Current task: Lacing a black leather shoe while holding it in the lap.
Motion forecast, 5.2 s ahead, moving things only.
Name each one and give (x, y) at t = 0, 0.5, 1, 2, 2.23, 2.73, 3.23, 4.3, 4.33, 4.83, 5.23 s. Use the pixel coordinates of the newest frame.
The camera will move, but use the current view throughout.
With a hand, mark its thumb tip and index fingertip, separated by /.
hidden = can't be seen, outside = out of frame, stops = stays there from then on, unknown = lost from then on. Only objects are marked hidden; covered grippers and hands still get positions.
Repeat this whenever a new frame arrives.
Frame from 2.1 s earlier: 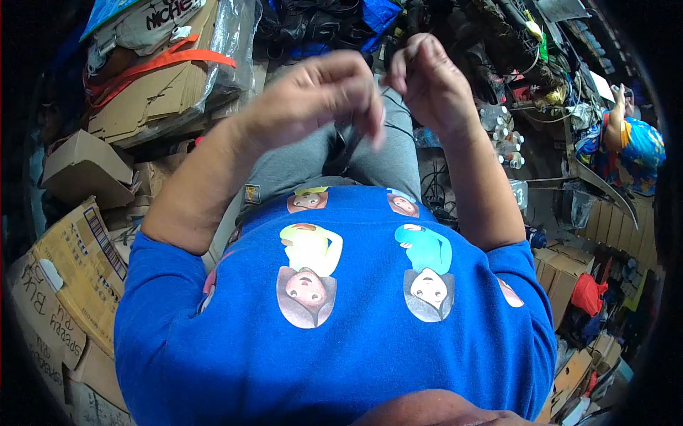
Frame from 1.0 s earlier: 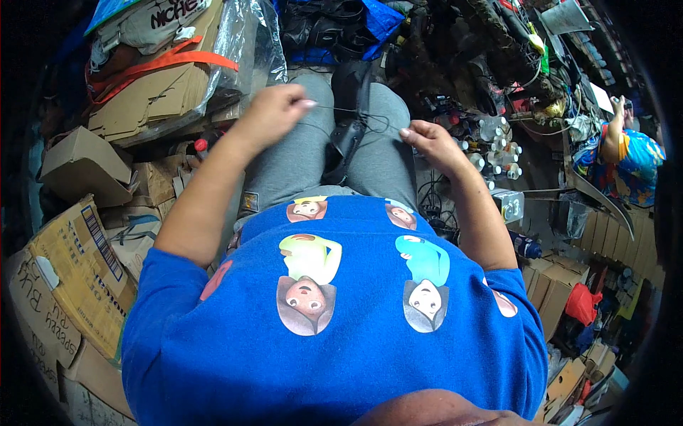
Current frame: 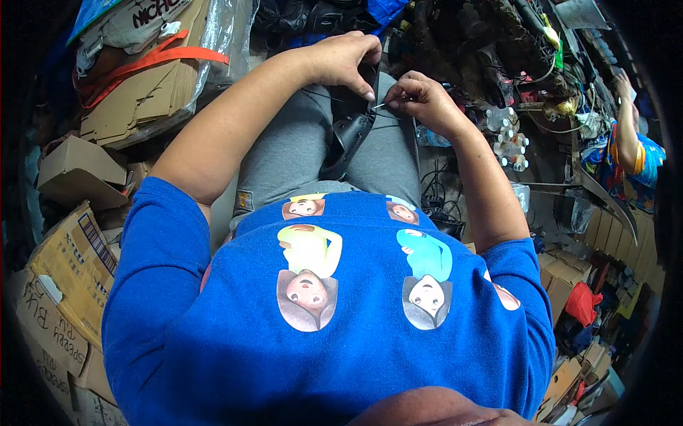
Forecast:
black leather shoe: (353, 119) (353, 117) (353, 118) (353, 109) (353, 109) (353, 109) (364, 114) (354, 133) (356, 131) stops
thin black lace: (386, 115) (383, 114) (374, 112) (373, 110) (386, 111) (385, 115) (261, 120) (392, 141) (392, 139) (386, 133) (387, 136)
left hand: (364, 96)/(370, 61) (366, 103)/(371, 97) (359, 108)/(374, 105) (252, 41)/(280, 48) (253, 44)/(256, 67) (237, 110)/(228, 83) (346, 165)/(354, 135) (376, 111)/(386, 87) (375, 109)/(386, 86) (371, 107)/(385, 102) (375, 108)/(389, 104)
right hand: (393, 107)/(389, 100) (391, 117)/(383, 107) (394, 120)/(382, 116) (458, 76)/(437, 74) (453, 86)/(448, 112) (438, 110)/(444, 77) (383, 107)/(403, 110) (415, 148)/(424, 157) (415, 146)/(421, 150) (405, 138)/(396, 128) (403, 141)/(396, 131)

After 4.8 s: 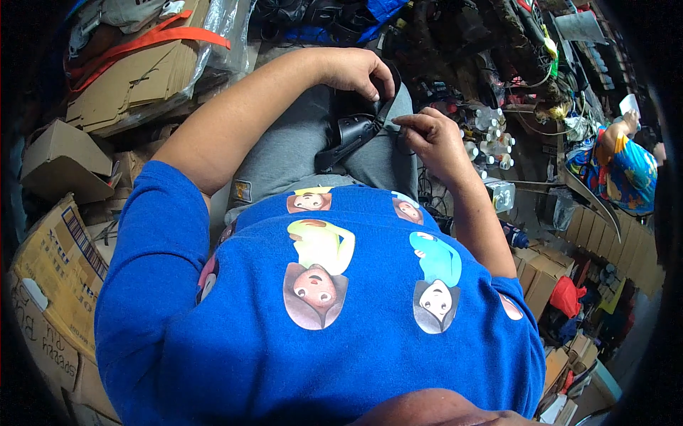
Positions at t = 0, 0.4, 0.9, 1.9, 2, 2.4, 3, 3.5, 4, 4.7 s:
thin black lace: (390, 127) (391, 130) (388, 126) (395, 125) (394, 124) (381, 117) stops
left hand: (374, 101)/(387, 97) (378, 102)/(391, 99) (376, 105)/(388, 100) (372, 108)/(396, 90) (371, 108)/(396, 90) (340, 80)/(368, 73) (340, 107)/(344, 103) (347, 103)/(363, 102) (351, 107)/(365, 106) (342, 102)/(365, 107)
right hand: (407, 133)/(398, 123) (405, 136)/(398, 126) (399, 139)/(395, 126) (402, 129)/(390, 119) (400, 129)/(390, 119) (398, 131)/(389, 119) (396, 139)/(384, 120) (408, 128)/(386, 115) stops

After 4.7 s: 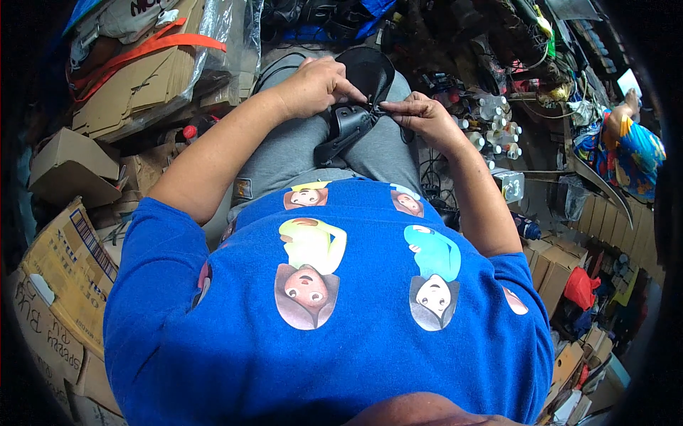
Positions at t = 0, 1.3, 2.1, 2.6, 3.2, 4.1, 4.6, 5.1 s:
thin black lace: (375, 108) (374, 107) (371, 104) (380, 104) (392, 113) (397, 108) (367, 102) (389, 108)
left hand: (339, 96)/(362, 100) (346, 97)/(363, 98) (356, 106)/(357, 97) (349, 101)/(344, 94) (354, 99)/(357, 95) (351, 100)/(357, 95) (339, 99)/(343, 99) (319, 43)/(323, 52)
right hand: (394, 122)/(383, 105) (392, 118)/(382, 104) (381, 113)/(379, 104) (395, 115)/(400, 112) (436, 122)/(436, 123) (449, 92)/(451, 85) (391, 109)/(383, 102) (477, 53)/(458, 54)

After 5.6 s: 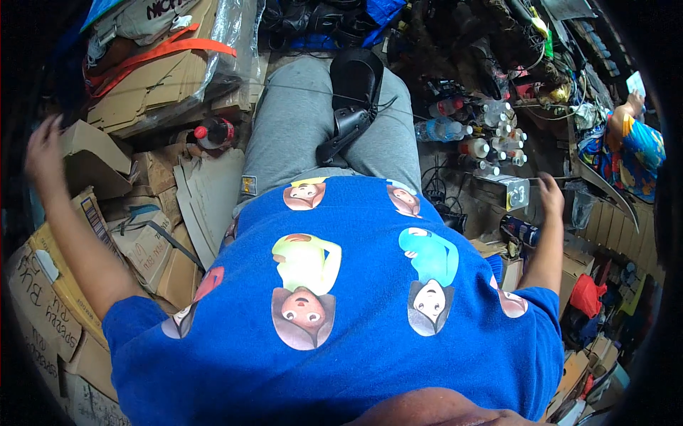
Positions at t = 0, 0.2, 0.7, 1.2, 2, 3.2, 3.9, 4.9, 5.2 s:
black leather shoe: (353, 104) (353, 104) (353, 104) (350, 115) (349, 114) (351, 105) (351, 105) (357, 122) (361, 127)
thin black lace: (379, 105) (376, 111) (376, 108) (384, 111) (373, 109) (372, 111) (383, 110) (283, 89) (286, 91)
left hand: (66, 119)/(63, 114) (114, 101)/(111, 89) (272, 97)/(269, 100) (368, 97)/(376, 70) (366, 105)/(368, 100) (295, 90)/(305, 75) (244, 67)/(250, 72) (371, 102)/(372, 83) (385, 109)/(387, 82)
right hand: (535, 177)/(538, 169) (511, 168)/(513, 153) (411, 115)/(414, 120) (393, 106)/(389, 100) (385, 116)/(378, 106) (387, 120)/(392, 110) (451, 127)/(445, 125) (382, 98)/(401, 96) (390, 130)/(400, 134)

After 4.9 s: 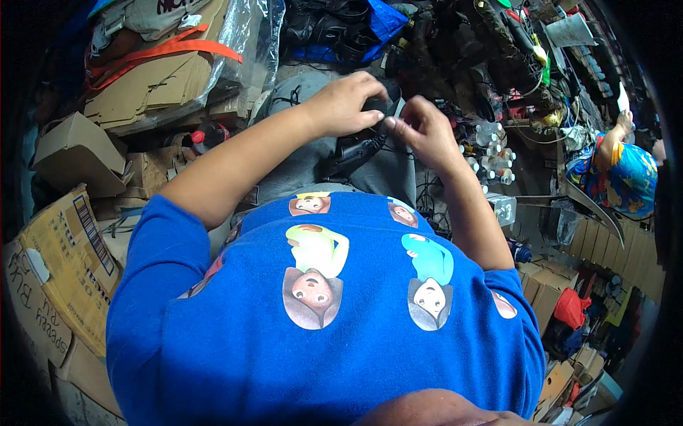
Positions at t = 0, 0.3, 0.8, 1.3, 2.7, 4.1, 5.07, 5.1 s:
thin black lace: (290, 98) (293, 101) (388, 139) (386, 141) (386, 136) (382, 136) stops
left hand: (377, 121)/(379, 101) (389, 128)/(393, 101) (381, 118)/(392, 104) (376, 118)/(391, 113) (376, 120)/(394, 110) (351, 119)/(363, 117) (354, 131)/(362, 127) (355, 131)/(363, 126)
right hand: (389, 118)/(406, 117) (393, 149)/(402, 154) (403, 149)/(396, 138) (399, 151)/(392, 138) (398, 144)/(390, 134) (409, 143)/(386, 129) (395, 147)/(385, 132) (395, 146)/(385, 132)

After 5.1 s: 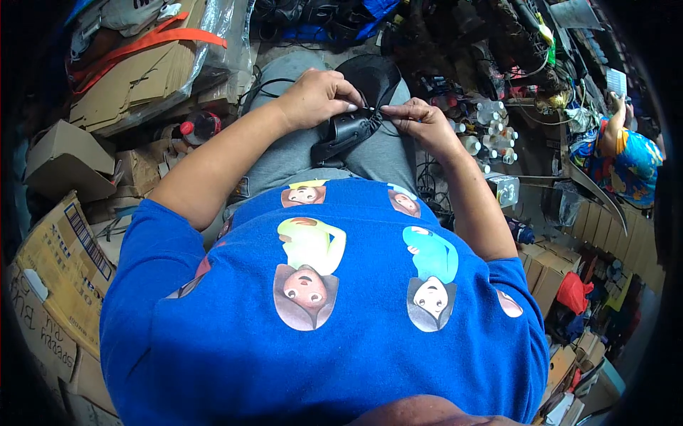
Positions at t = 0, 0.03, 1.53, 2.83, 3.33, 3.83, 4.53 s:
thin black lace: (378, 113) (378, 111) (376, 108) (393, 114) (374, 106) (362, 96) (390, 114)
left hand: (349, 110)/(358, 105) (350, 109)/(358, 104) (354, 107)/(361, 96) (354, 100)/(359, 102) (337, 97)/(343, 99) (338, 36)/(345, 41) (382, 57)/(384, 54)
right hand: (394, 125)/(383, 110) (393, 124)/(382, 109) (384, 118)/(381, 105) (425, 94)/(427, 91) (398, 110)/(394, 108) (407, 111)/(395, 106) (458, 121)/(456, 122)

